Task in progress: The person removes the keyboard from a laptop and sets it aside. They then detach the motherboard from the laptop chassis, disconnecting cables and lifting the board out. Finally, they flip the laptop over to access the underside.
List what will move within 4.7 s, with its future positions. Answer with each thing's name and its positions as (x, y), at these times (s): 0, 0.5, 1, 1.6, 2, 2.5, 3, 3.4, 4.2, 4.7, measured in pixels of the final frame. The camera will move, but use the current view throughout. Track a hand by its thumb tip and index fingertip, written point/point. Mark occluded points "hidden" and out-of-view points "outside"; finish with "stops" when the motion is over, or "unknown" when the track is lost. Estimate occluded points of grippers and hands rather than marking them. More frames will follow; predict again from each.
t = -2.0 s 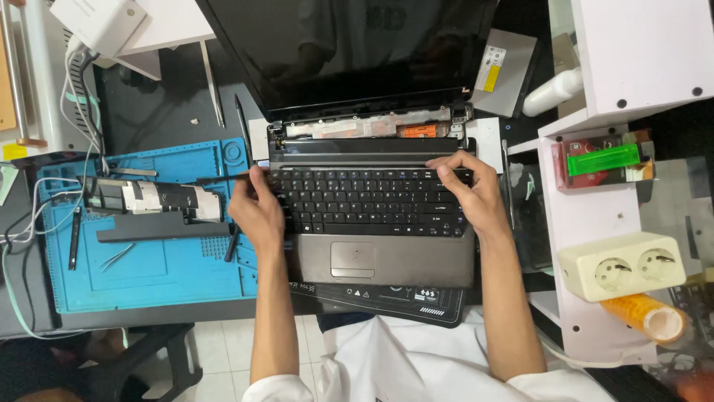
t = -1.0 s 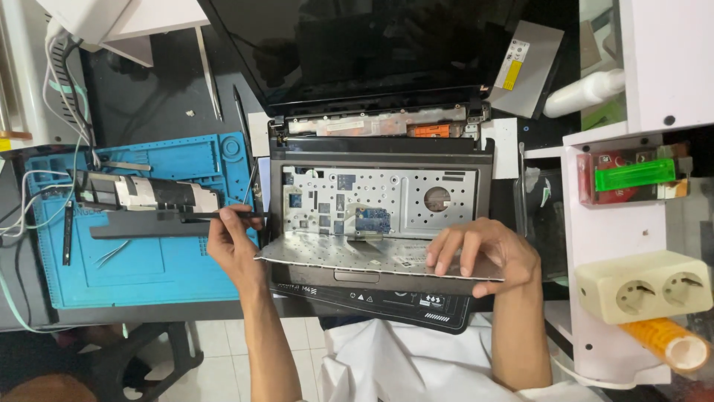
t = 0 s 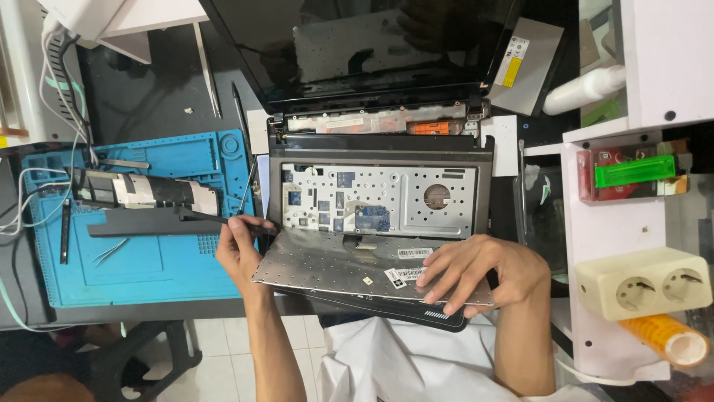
black laptop keyboard: (373, 267) (363, 252) (353, 266) (356, 275) (357, 287) (360, 297) (361, 297) (350, 294) (205, 226) (198, 214)
left hand: (232, 218)/(258, 224) (213, 227)/(245, 229) (235, 233)/(247, 238) (240, 233)/(253, 243) (246, 231)/(260, 242) (249, 237)/(261, 248) (249, 235)/(264, 249) (237, 234)/(254, 244) (104, 297)/(130, 275) (116, 310)/(143, 295)
right hand: (468, 321)/(452, 310) (474, 277)/(474, 269) (459, 216)/(507, 176) (483, 210)/(535, 175) (486, 209)/(517, 175) (493, 208)/(517, 179) (492, 208)/(520, 174) (475, 210)/(500, 167) (472, 205)/(501, 163) (461, 222)/(497, 177)

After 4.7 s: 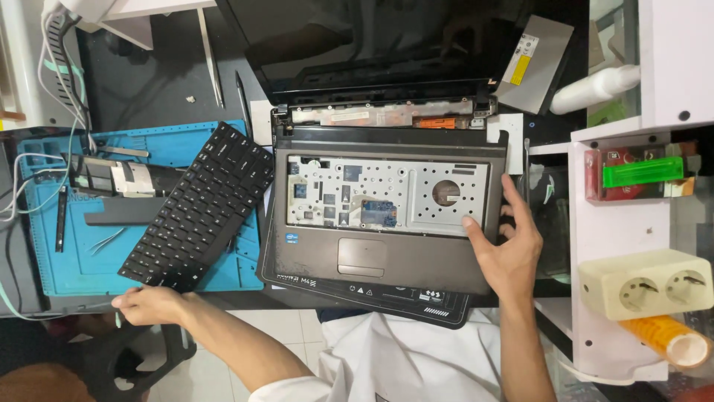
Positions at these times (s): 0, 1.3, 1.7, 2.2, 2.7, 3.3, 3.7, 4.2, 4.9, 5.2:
gray palmrest cover with touchpad: (386, 207) (394, 207) (397, 209) (399, 211) (390, 208) (388, 204) (385, 183) stops
black pry tool: hidden (228, 242) (250, 239) (264, 223) (248, 223) (224, 234) (229, 227) (253, 210) (252, 178) (249, 175)
left hand: (111, 305)/(139, 291) (228, 249)/(246, 253) (257, 253)/(273, 252) (267, 246)/(278, 234) (254, 245)/(267, 242) (230, 247)/(247, 253) (235, 244)/(255, 248) (260, 228)/(273, 233) (263, 190)/(266, 186) (265, 175)/(268, 172)
right hand: (468, 222)/(505, 178) (509, 203)/(521, 150) (494, 224)/(511, 173) (496, 230)/(517, 191) (487, 233)/(506, 189) (500, 207)/(510, 180) (493, 190)/(509, 159) (482, 194)/(496, 174) (483, 188)/(496, 170) (482, 187)/(496, 169)

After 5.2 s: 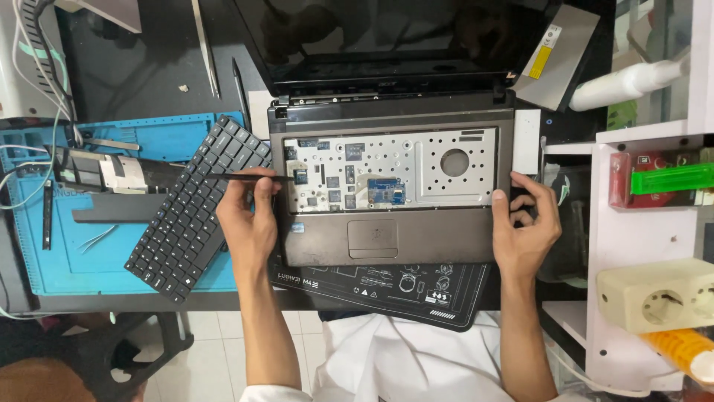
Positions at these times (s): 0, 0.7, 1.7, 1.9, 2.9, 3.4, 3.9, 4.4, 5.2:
gray palmrest cover with touchpad: (392, 180) (391, 179) (397, 186) (399, 188) (402, 193) (398, 192) stops
black pry tool: (250, 178) (259, 137) (233, 203) (232, 202) (228, 210) (233, 175) (250, 151) (253, 142) (256, 137)
left hand: (267, 178)/(269, 175) (271, 144)/(279, 147) (249, 205)/(265, 211) (248, 204)/(266, 212) (243, 211)/(260, 214) (247, 188)/(261, 199) (257, 169)/(272, 184) (257, 160)/(272, 176) (260, 158)/(276, 171)
right hand: (497, 193)/(514, 175) (498, 192)/(514, 173) (499, 205)/(520, 185) (500, 208)/(520, 188) (510, 213)/(533, 194) (505, 211)/(525, 192) (504, 209)/(524, 191) stops

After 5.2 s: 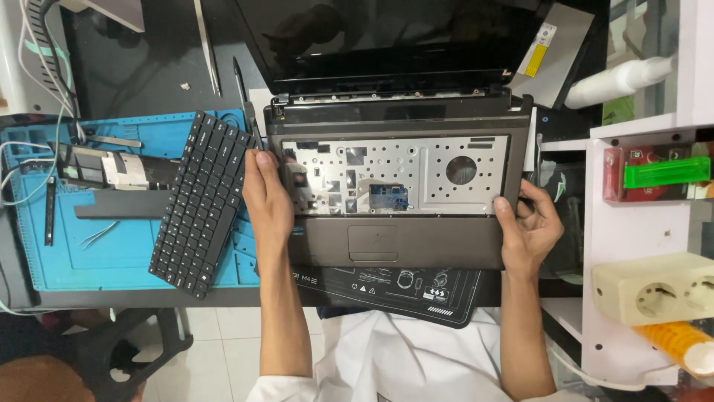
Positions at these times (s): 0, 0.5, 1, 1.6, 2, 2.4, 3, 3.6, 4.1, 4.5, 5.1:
gray palmrest cover with touchpad: (395, 183) (394, 182) (400, 184) (404, 190) (415, 180) (406, 187) (398, 197) (394, 187) stops
black pry tool: (255, 132) (241, 125) (236, 141) (227, 162) (213, 157) (174, 106) (166, 119) stops
left hand: (260, 152)/(275, 166) (242, 143)/(258, 162) (239, 166)/(257, 186) (231, 184)/(253, 200) (211, 179)/(210, 173) (166, 121)/(162, 125) (269, 214)/(268, 188) (296, 198)/(273, 178) (292, 195)/(272, 177) (286, 172)/(270, 156) (259, 181)/(255, 158)
right hand: (500, 201)/(518, 181) (501, 200)/(520, 180) (514, 205)/(536, 184) (518, 207)/(536, 184) (526, 204)/(543, 182) (525, 208)/(538, 183) (524, 202)/(535, 179) (502, 184)/(517, 164) (506, 180)/(519, 167) (501, 154)/(517, 134) (527, 167)/(535, 134)

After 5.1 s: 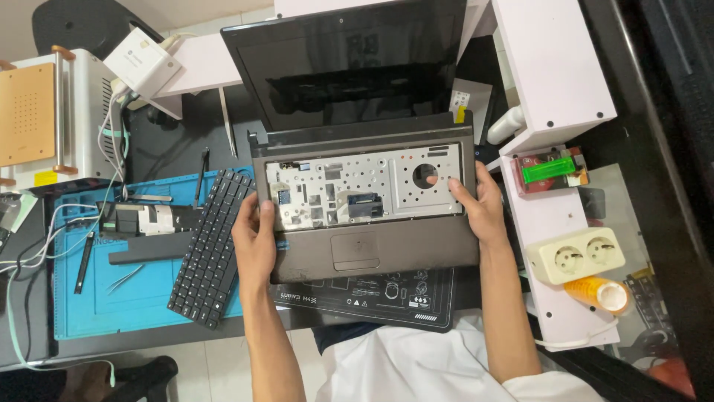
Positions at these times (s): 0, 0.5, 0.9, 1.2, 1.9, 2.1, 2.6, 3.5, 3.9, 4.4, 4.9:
gray palmrest cover with touchpad: (366, 199) (346, 207) (261, 240) (214, 247) (174, 246) (177, 253) (176, 253) (186, 243) stops
left hand: (270, 203)/(267, 190) (264, 241)/(257, 231) (188, 305)/(184, 301) (168, 323)/(162, 330) (169, 328)/(158, 331) (175, 332)/(165, 335) (188, 334)/(175, 338) (328, 224)/(310, 196) (292, 228)/(272, 209) (273, 233)/(267, 210) (364, 258)/(368, 241)
right hand: (452, 181)/(454, 161) (432, 187)/(431, 171) (317, 192)/(314, 171) (250, 182)/(252, 169) (193, 174)/(183, 163) (183, 177)/(169, 162) (178, 179)/(160, 162) (378, 213)/(378, 195) (376, 218)/(378, 197) (380, 217)/(377, 197) (384, 264)/(383, 249)

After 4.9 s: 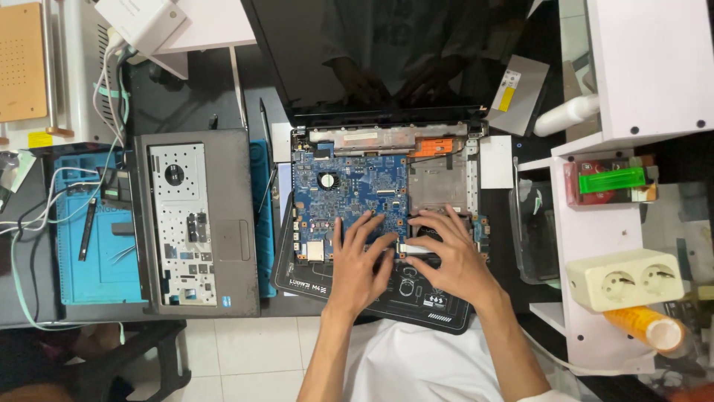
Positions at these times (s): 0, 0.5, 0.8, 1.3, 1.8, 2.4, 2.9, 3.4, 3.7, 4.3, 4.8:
white ribbon cable: (419, 249) (426, 247) (435, 247) (441, 252) (439, 255) (442, 252) (436, 251) (428, 248) stops
left hand: (389, 254)/(395, 236) (389, 257)/(400, 245) (397, 256)/(401, 243) (395, 256)/(409, 237) (394, 255)/(411, 237) (394, 254)/(415, 236) (396, 255)/(413, 234) (396, 257)/(415, 233) (395, 258)/(413, 231) (388, 254)/(410, 231) (383, 241)/(393, 220)
right hand: (410, 261)/(409, 245) (409, 258)/(413, 244) (413, 256)/(419, 244) (410, 267)/(418, 244) (408, 270)/(417, 242) (409, 270)/(418, 239) (414, 270)/(423, 235) (415, 270)/(421, 236) (416, 268)/(421, 237) (411, 267)/(421, 237) (420, 248)/(425, 245)

